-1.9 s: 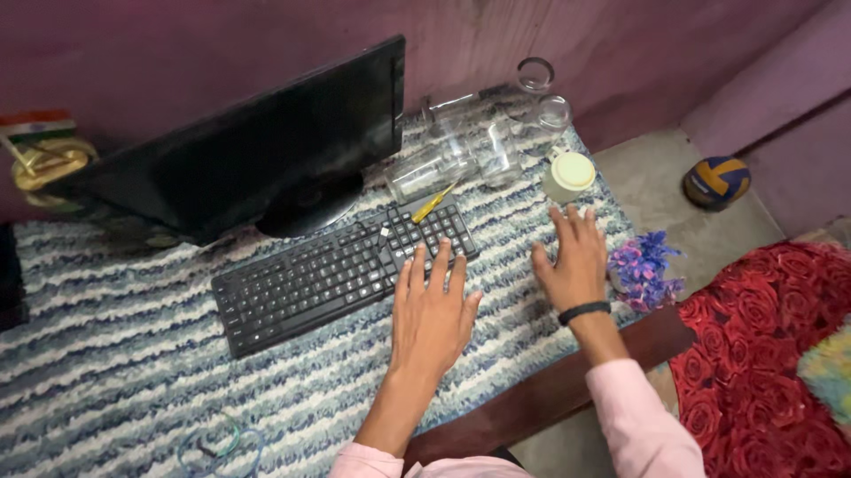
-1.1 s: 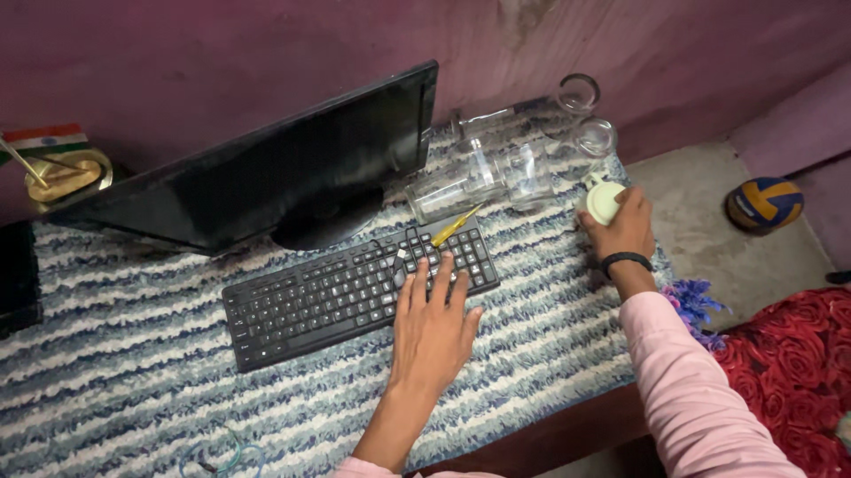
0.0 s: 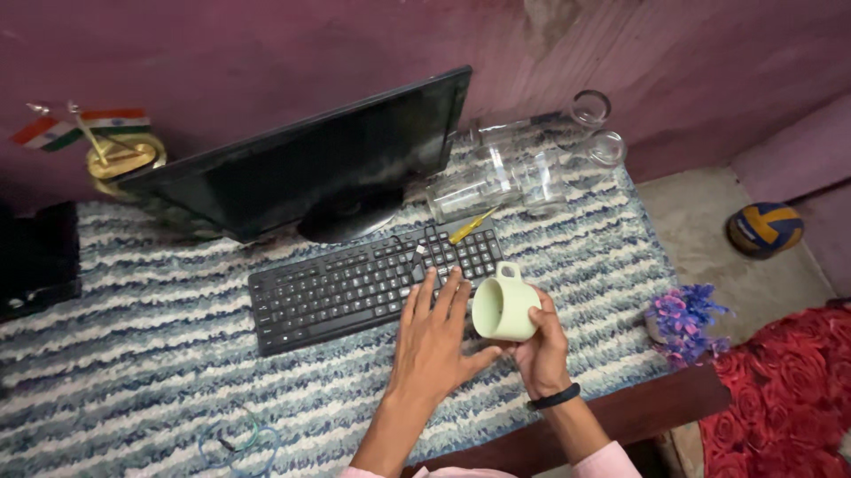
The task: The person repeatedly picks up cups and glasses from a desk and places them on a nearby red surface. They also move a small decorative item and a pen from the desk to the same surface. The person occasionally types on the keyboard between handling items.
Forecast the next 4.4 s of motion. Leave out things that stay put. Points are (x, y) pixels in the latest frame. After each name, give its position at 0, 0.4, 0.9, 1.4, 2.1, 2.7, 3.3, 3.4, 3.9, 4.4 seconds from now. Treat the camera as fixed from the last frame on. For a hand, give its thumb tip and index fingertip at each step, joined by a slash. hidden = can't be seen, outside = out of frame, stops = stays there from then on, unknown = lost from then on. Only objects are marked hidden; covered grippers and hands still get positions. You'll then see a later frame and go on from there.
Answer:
light green mug: (505, 308) (471, 329) (353, 388) outside outside outside outside outside outside outside
left hand: (496, 354)/(463, 283) (489, 369)/(437, 297) (376, 419)/(326, 370) outside outside outside outside outside outside outside
right hand: (537, 305)/(523, 283) (514, 320)/(474, 312) (407, 357)/(390, 341) (270, 461)/(265, 432) outside outside outside outside outside outside

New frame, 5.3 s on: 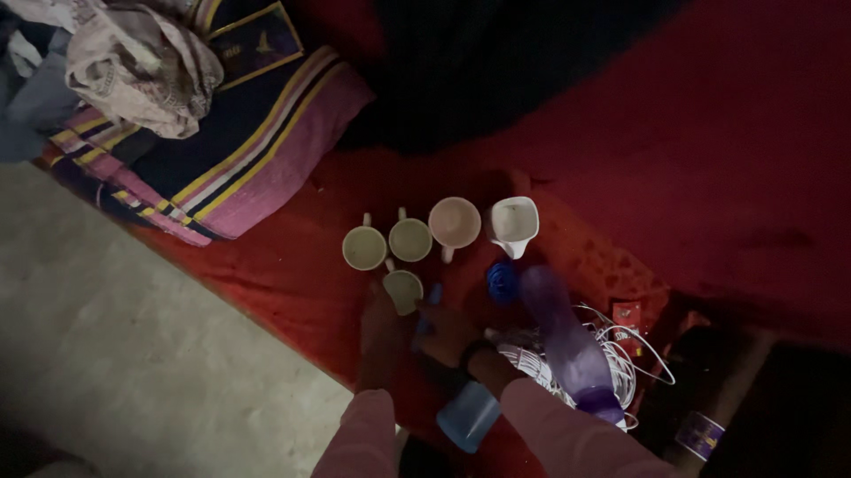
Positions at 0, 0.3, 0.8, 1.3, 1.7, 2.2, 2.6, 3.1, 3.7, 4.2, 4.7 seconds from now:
light green mug: (403, 291) (402, 292) (431, 309) (431, 309) (431, 309) (431, 309) (431, 309) hidden hidden hidden hidden
left hand: (418, 312)/(396, 289) (418, 313)/(389, 286) (429, 351)/(408, 311) (478, 409)/(446, 368) (563, 453)/(535, 400) outside/(700, 473) outside outside outside outside outside
right hand: (417, 343)/(417, 298) (419, 347)/(408, 317) (441, 353)/(440, 303) (493, 414)/(504, 358) (579, 467)/(598, 407) outside outside outside outside outside outside

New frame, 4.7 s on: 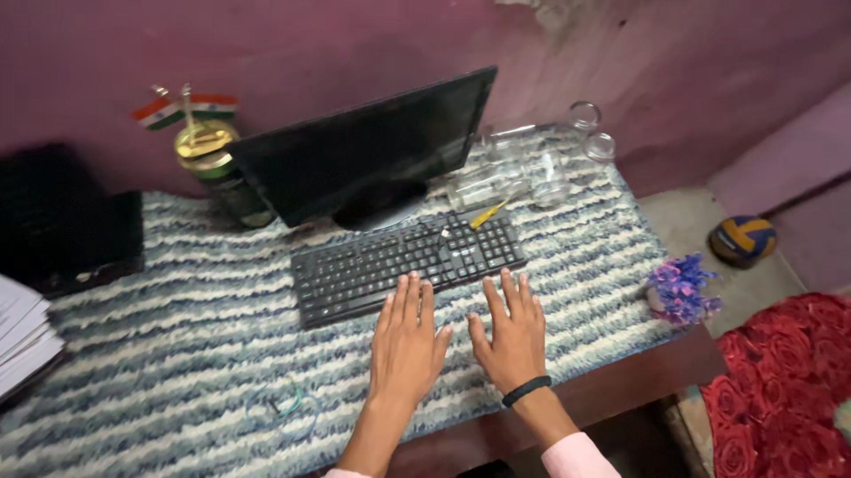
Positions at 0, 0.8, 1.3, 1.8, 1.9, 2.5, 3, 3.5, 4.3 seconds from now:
clear drinking glass: (476, 187) (476, 187) (476, 187) (477, 201) (478, 201) (491, 214) (476, 248) (443, 296) (319, 366)
left hand: (450, 328)/(424, 283) (476, 260)/(454, 223) (470, 236)/(448, 208) (469, 221)/(455, 204) (470, 224)/(456, 205) (480, 229)/(465, 209) (465, 241)/(458, 232) (409, 299)/(419, 289) (327, 413)/(269, 371)
right hand: (474, 317)/(488, 280) (493, 245)/(508, 214) (481, 213)/(491, 183) (490, 201)/(500, 175) (493, 202)/(503, 173) (511, 202)/(520, 192) (512, 223)/(507, 214) (459, 246)/(447, 245) (294, 425)/(295, 348)

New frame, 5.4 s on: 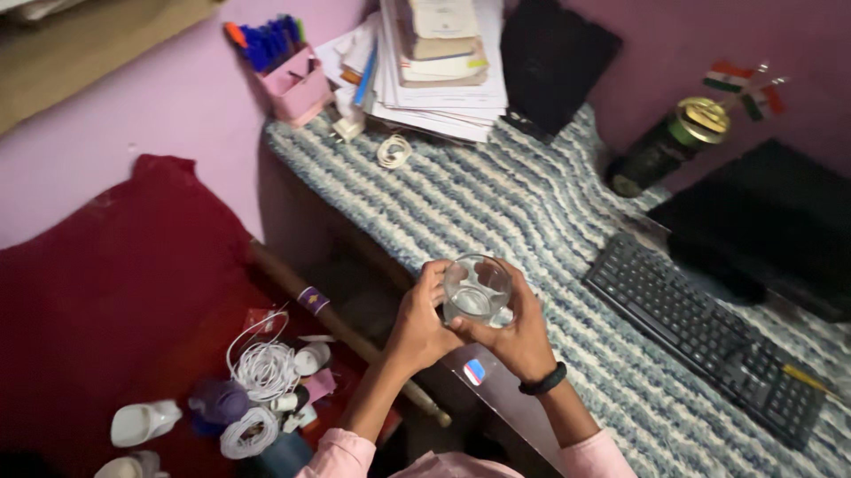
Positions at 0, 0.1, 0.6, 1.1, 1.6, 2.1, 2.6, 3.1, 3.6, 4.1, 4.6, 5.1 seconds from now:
clear drinking glass: (476, 291) (463, 291) (389, 300) (308, 337) (248, 370) (188, 410) (129, 454) (150, 469) (148, 474) (158, 467) (169, 458) (169, 458)
left hand: (480, 330)/(456, 266) (470, 330)/(442, 265) (405, 335)/(364, 279) (337, 370)/(280, 322) (281, 390)/(213, 364) (227, 421)/(152, 412) (159, 461)/(86, 468) outside outside/(150, 476) (188, 472)/(174, 467) outside outside
right hand: (455, 325)/(487, 261) (445, 327)/(470, 264) (376, 340)/(394, 268) (306, 380)/(306, 302) (257, 410)/(241, 334) (204, 446)/(171, 370) outside/(110, 428) outside/(145, 463) (158, 475)/(138, 464) (176, 466)/(173, 467) outside outside/(55, 472)

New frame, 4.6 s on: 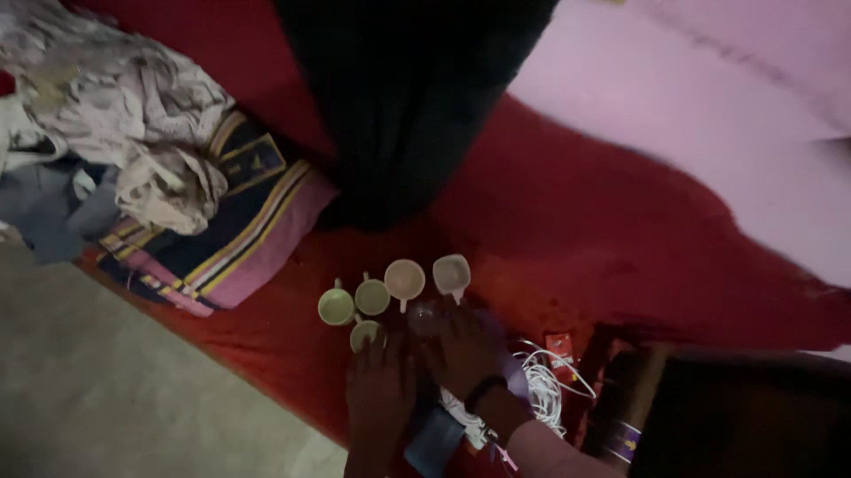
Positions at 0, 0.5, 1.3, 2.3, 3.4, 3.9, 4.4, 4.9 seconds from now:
left hand: (408, 360)/(395, 332) (430, 355)/(423, 327) (527, 432)/(518, 371) outside outside outside outside outside
right hand: (422, 345)/(434, 306) (448, 358)/(467, 308) (544, 425)/(578, 373) outside outside outside outside outside

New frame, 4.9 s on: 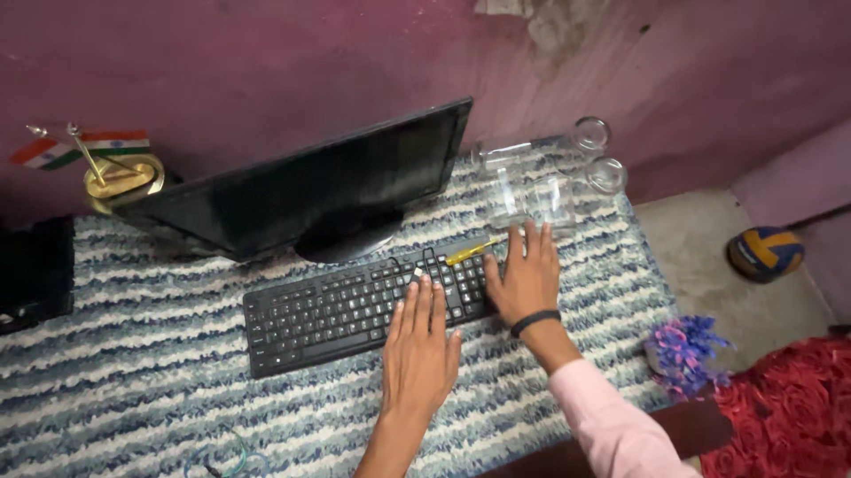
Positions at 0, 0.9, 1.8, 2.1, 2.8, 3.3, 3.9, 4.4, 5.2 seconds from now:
clear drinking glass: (504, 197) (495, 201) (475, 269) (445, 313) (340, 415) outside outside outside outside
left hand: (458, 332)/(435, 287) (441, 309)/(422, 269) (439, 349)/(404, 286) (428, 379)/(396, 310) outside/(268, 411) outside outside outside outside
right hand: (490, 256)/(515, 225) (482, 220)/(502, 168) (454, 298)/(504, 237) (420, 345)/(461, 287) outside/(332, 398) outside outside outside outside

